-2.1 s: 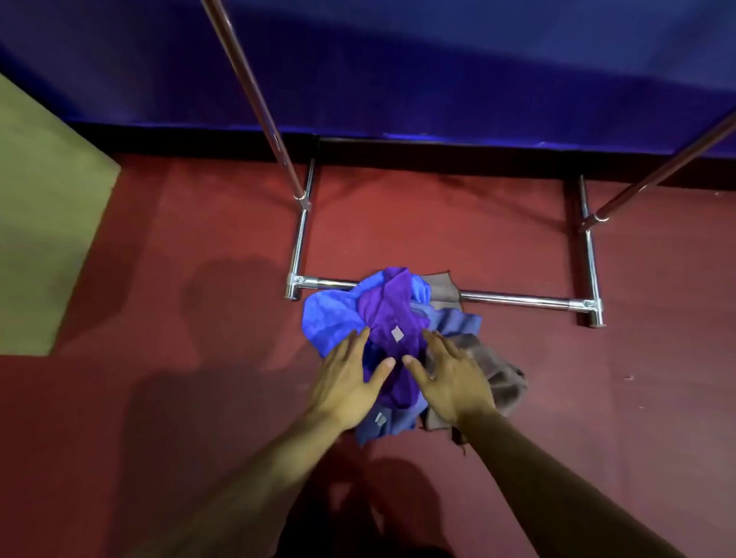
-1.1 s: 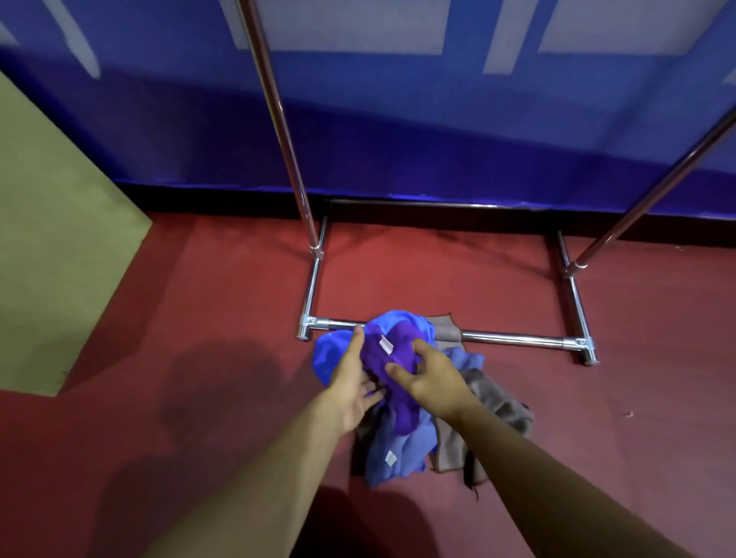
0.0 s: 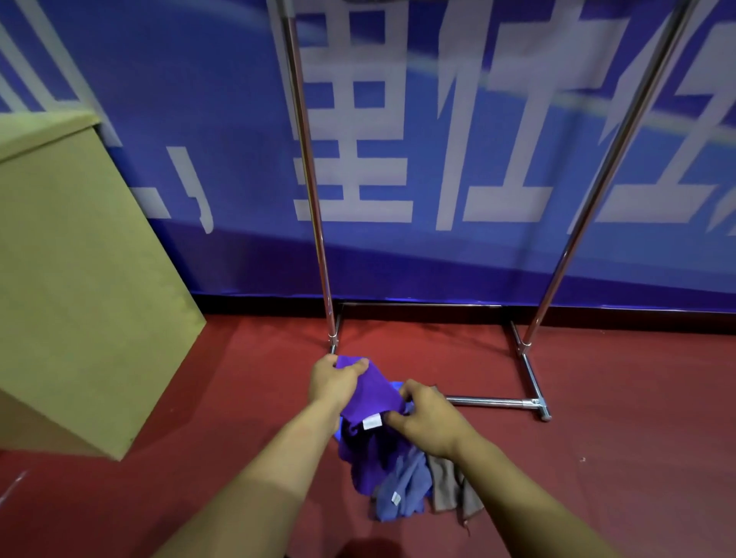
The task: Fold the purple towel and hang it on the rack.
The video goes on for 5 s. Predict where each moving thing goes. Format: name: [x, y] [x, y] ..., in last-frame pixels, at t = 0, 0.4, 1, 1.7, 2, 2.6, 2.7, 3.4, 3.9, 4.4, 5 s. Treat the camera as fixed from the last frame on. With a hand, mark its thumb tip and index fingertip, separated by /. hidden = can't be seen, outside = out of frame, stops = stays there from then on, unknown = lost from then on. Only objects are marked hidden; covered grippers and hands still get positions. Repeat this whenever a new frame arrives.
purple towel: [371, 420] [383, 420] [394, 357] [381, 385] [392, 367] [405, 364] [406, 363] [407, 361] [419, 356] [420, 363] [411, 363]
left hand: [368, 362]/[359, 371] [369, 366]/[373, 378] [363, 319]/[390, 318] [329, 333]/[334, 330] [308, 327]/[314, 323] [315, 318]/[309, 315] [315, 319]/[302, 313] [309, 317]/[303, 316] [311, 308]/[305, 308] [327, 319]/[317, 296] [331, 333]/[322, 322]
right hand: [386, 413]/[399, 407] [400, 416]/[402, 409] [440, 354]/[398, 388] [450, 378]/[447, 354] [470, 351]/[469, 334] [504, 319]/[505, 313] [507, 319]/[505, 317] [513, 324]/[515, 313] [533, 312]/[532, 304] [516, 326]/[523, 302] [496, 349]/[517, 320]

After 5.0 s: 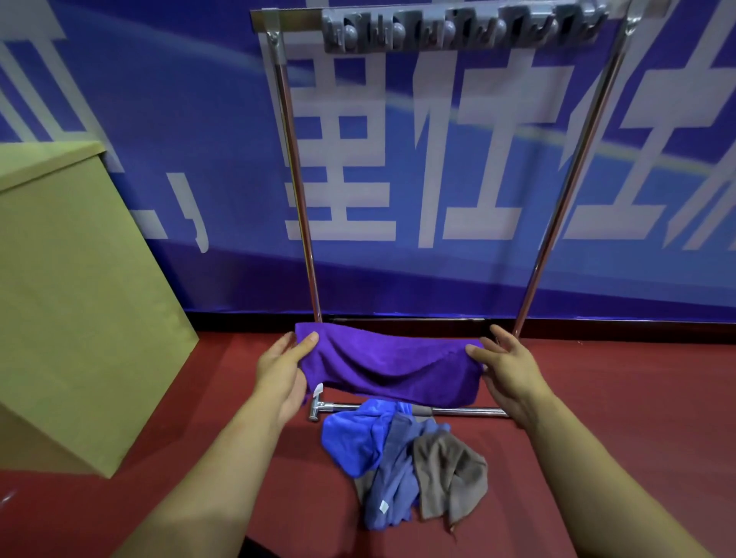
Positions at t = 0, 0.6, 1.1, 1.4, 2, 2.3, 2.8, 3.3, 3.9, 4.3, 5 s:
purple towel: [391, 367] [386, 372] [380, 386] [382, 383] [387, 358] [393, 350] [394, 346] [396, 347] [396, 354] [398, 353] [395, 382]
left hand: [318, 340]/[310, 331] [309, 336]/[312, 333] [306, 326]/[309, 326] [303, 327]/[307, 325] [298, 328]/[291, 319] [303, 322]/[296, 319] [304, 323]/[296, 312] [309, 331]/[290, 313] [302, 327]/[305, 327] [301, 324]/[305, 332] [330, 328]/[329, 346]
right hand: [467, 352]/[487, 326] [461, 372]/[458, 364] [454, 390]/[446, 382] [455, 377]/[454, 375] [476, 342]/[477, 338] [488, 323]/[490, 321] [490, 325]/[494, 315] [483, 331]/[500, 317] [482, 329]/[473, 341] [496, 321]/[485, 339] [463, 334]/[461, 357]

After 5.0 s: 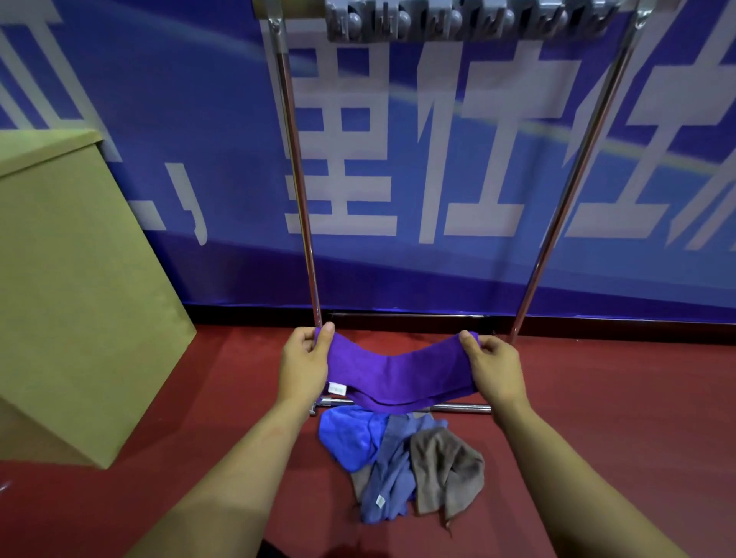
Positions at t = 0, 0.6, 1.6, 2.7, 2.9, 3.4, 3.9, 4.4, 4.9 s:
purple towel: [394, 377] [399, 375] [385, 353] [395, 366] [399, 354] [390, 336] [359, 188] [326, 30] [337, 9]
left hand: [329, 323]/[329, 341] [376, 324]/[395, 339] [341, 310]/[332, 349] [352, 315]/[358, 327] [379, 325]/[395, 327] [385, 325]/[391, 315] [327, 195]/[333, 185] [280, 30]/[286, 14] outside
right hand: [464, 331]/[462, 354] [408, 321]/[402, 352] [417, 326]/[412, 334] [391, 346]/[406, 356] [403, 325]/[399, 339] [394, 327]/[388, 317] [387, 187]/[379, 178] [363, 30]/[356, 15] outside

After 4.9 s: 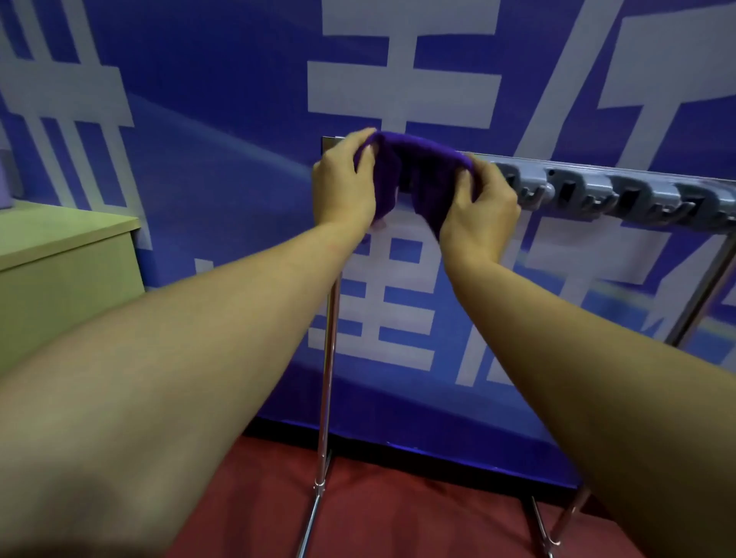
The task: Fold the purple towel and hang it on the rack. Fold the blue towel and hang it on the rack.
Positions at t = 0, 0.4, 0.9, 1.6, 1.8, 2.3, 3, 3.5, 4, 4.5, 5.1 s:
purple towel: [416, 167] [421, 144] [410, 190] [402, 222] stops
left hand: [362, 145]/[370, 127] [372, 120]/[379, 105] [376, 195]/[387, 184] [368, 252]/[372, 231] [376, 370]/[376, 348] outside outside outside [374, 550]/outside [337, 536]/[337, 557] outside
right hand: [470, 168]/[463, 153] [481, 140]/[471, 120] [446, 210]/[435, 195] [441, 244]/[449, 227] [432, 357]/[437, 338] outside outside outside outside outside outside

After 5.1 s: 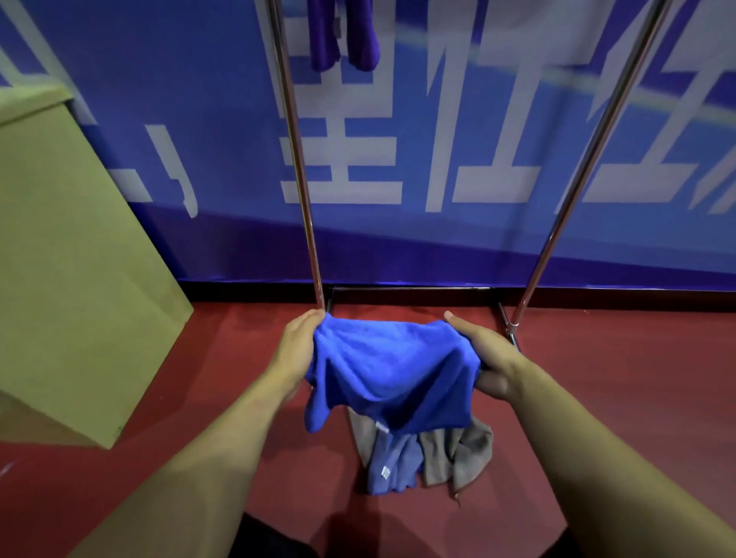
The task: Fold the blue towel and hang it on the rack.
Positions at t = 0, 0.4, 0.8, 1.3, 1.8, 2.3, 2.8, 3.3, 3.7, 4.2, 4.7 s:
bright blue towel: [393, 370] [397, 363] [387, 359] [364, 337] [364, 333] [384, 340] [388, 351] [394, 324] [399, 326] [401, 344] [407, 331]
left hand: [320, 314]/[328, 326] [406, 328]/[385, 338] [392, 308]/[376, 324] [339, 289]/[348, 301] [344, 281]/[356, 306] [295, 290]/[304, 300] [300, 297]/[306, 298] [304, 297]/[294, 279] [302, 288]/[297, 282] [310, 309]/[298, 300] [307, 300]/[297, 284]
right hand: [443, 316]/[427, 335] [431, 290]/[398, 317] [421, 291]/[387, 331] [391, 332]/[389, 342] [387, 330]/[385, 339] [472, 303]/[466, 301] [473, 300]/[471, 295] [492, 290]/[492, 277] [505, 281]/[505, 277] [497, 301]/[495, 300] [514, 290]/[517, 285]

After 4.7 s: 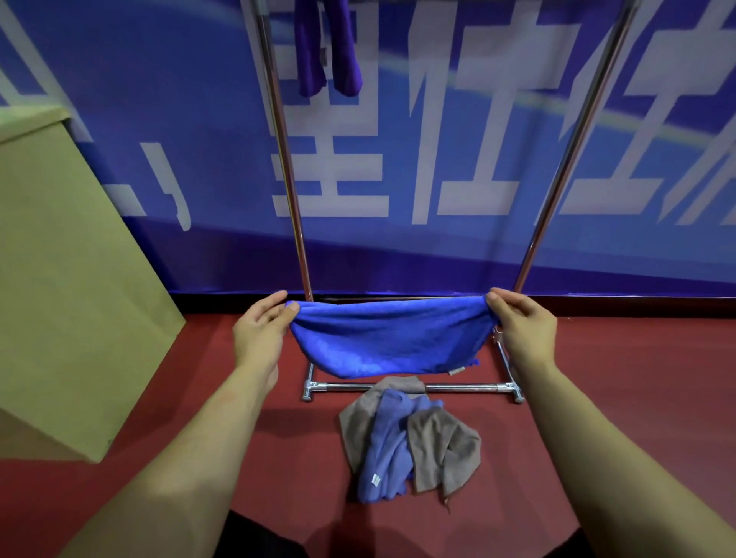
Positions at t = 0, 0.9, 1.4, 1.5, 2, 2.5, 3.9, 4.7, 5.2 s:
bright blue towel: [391, 337] [388, 354] [390, 338] [389, 341] [384, 338] [391, 329] [390, 319] [391, 323] [388, 327]
left hand: [296, 309]/[286, 294] [294, 298]/[283, 284] [313, 311]/[321, 317] [313, 312]/[319, 316] [297, 297]/[300, 304] [295, 292]/[300, 295] [288, 289]/[283, 288] [308, 311]/[310, 309] [293, 298]/[297, 312]
right hand: [490, 297]/[493, 292] [473, 305]/[485, 290] [465, 313]/[455, 314] [461, 315]/[451, 317] [463, 327]/[457, 327] [482, 299]/[478, 312] [488, 287]/[487, 287] [471, 305]/[468, 307] [479, 290]/[475, 301]

